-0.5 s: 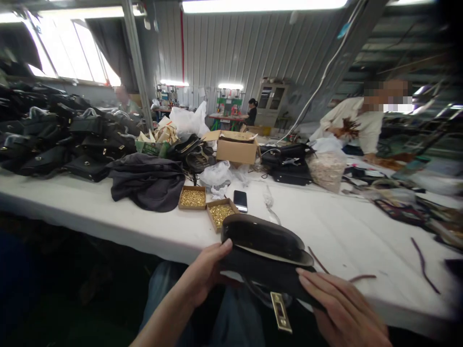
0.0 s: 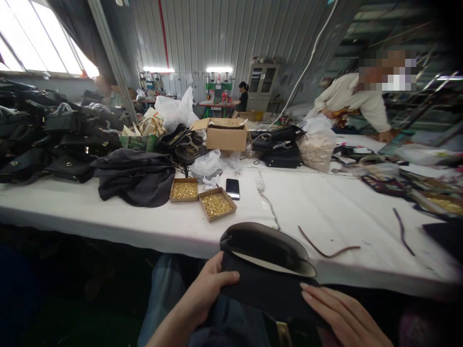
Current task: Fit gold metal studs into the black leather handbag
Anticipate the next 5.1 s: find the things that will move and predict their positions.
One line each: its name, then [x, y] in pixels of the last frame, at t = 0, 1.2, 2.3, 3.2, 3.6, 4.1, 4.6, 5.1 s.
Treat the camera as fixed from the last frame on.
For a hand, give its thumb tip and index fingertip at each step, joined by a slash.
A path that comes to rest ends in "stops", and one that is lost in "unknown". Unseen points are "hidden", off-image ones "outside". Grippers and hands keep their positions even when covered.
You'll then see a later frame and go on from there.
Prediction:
black leather handbag: [266, 270] [257, 328] [257, 327] outside [260, 345] [259, 345] outside outside
left hand: [242, 276]/[243, 258] [230, 311]/[228, 312] [235, 298]/[227, 316] [225, 314]/[224, 321] [230, 307]/[226, 319] [232, 308]/[228, 319] [226, 318]/[221, 292] [223, 331]/[223, 288]
right hand: [321, 317]/[303, 297] outside/[282, 338] [250, 290]/[242, 281] [242, 303]/[247, 316] [250, 306]/[242, 306] [246, 299]/[237, 295] [233, 294]/[226, 287] [226, 305]/[220, 303]

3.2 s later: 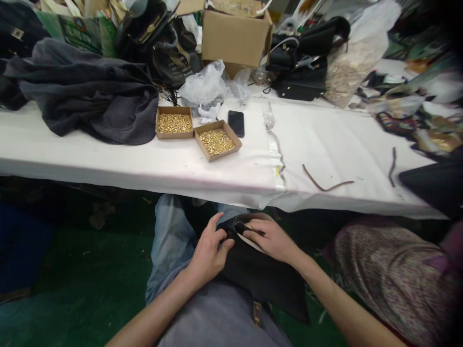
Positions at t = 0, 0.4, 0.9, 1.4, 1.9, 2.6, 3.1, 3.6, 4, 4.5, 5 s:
black leather handbag: [259, 265] [261, 259] [260, 259] [255, 265] [253, 275] [254, 278] [263, 281] [261, 283] [262, 280] [258, 279] [262, 283]
left hand: [229, 240]/[228, 245] [233, 234]/[229, 243] [235, 235]/[232, 243] [228, 242]/[224, 224] [225, 250]/[225, 220] [225, 244]/[224, 221] [230, 242]/[232, 224] [226, 246]/[227, 236] [229, 237]/[231, 223] [223, 249]/[228, 228] [226, 244]/[229, 230]
right hand: [245, 231]/[248, 239] [252, 233]/[244, 232] [249, 228]/[239, 225] [237, 226]/[229, 221] [230, 234]/[224, 233] [227, 233]/[221, 234] [232, 234]/[227, 237] [230, 240]/[226, 242] [233, 232]/[229, 233] [228, 242]/[223, 242] [231, 240]/[227, 240]

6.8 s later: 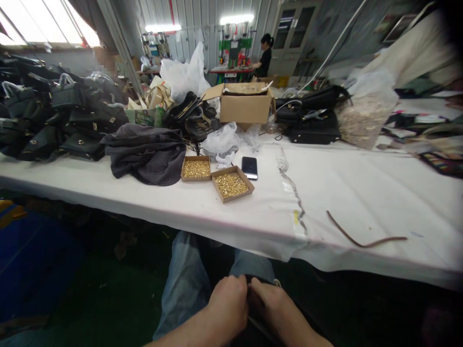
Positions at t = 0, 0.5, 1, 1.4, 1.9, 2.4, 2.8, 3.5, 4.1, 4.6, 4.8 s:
black leather handbag: [262, 326] [259, 296] [273, 304] [285, 343] [284, 341] [278, 338] [268, 339] outside outside outside outside
left hand: [241, 302]/[243, 294] [241, 295]/[242, 293] [246, 297]/[245, 292] [239, 291]/[241, 290] [238, 289]/[239, 291] [235, 291]/[240, 293] [235, 292]/[240, 295] [236, 299]/[242, 299] [234, 305]/[237, 273] [233, 309]/[240, 278] [234, 310]/[242, 281]

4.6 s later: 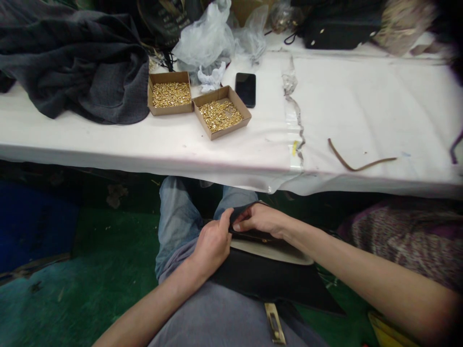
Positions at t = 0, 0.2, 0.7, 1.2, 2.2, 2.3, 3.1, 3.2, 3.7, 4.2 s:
black leather handbag: [264, 257] [265, 258] [268, 261] [267, 259] [258, 266] [257, 266] [258, 259] [259, 261] [257, 258] [254, 255]
left hand: [224, 234]/[231, 210] [225, 234]/[232, 212] [228, 237]/[235, 218] [237, 240]/[232, 224] [229, 228]/[232, 240] [229, 227]/[233, 238] [226, 233]/[236, 234] [226, 234]/[237, 232] [226, 235]/[237, 228] [225, 235]/[234, 229]
right hand: [234, 232]/[236, 228] [235, 232]/[237, 230] [236, 238]/[236, 233] [237, 235]/[239, 234] [237, 233]/[236, 238] [237, 231]/[236, 236] [236, 227]/[236, 228] [236, 228]/[236, 229] [238, 234]/[242, 231] [237, 232]/[242, 228]

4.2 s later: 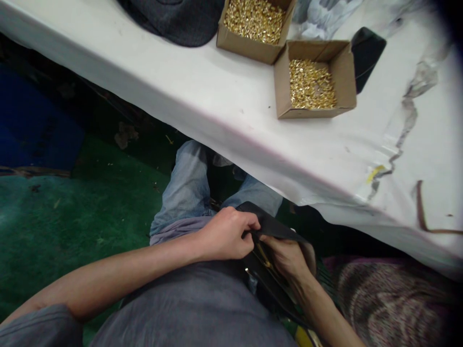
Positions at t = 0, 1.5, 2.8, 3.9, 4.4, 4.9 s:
black leather handbag: [273, 270] [284, 267] [282, 265] [279, 269] [278, 276] [280, 277]
left hand: [248, 236]/[262, 235] [265, 244]/[278, 232] [259, 234]/[271, 232] [262, 244]/[274, 239] [264, 235]/[269, 244] [263, 234]/[264, 242]
right hand: [258, 235]/[261, 231] [267, 237]/[268, 225] [268, 251]/[268, 235] [271, 243]/[273, 234] [269, 237]/[272, 230] [269, 235]/[273, 228]

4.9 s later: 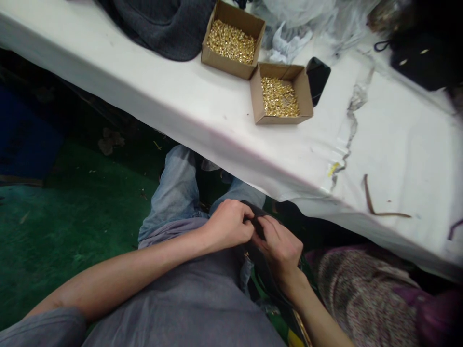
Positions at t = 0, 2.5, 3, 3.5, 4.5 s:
black leather handbag: [264, 262] hidden hidden [275, 225] [276, 260]

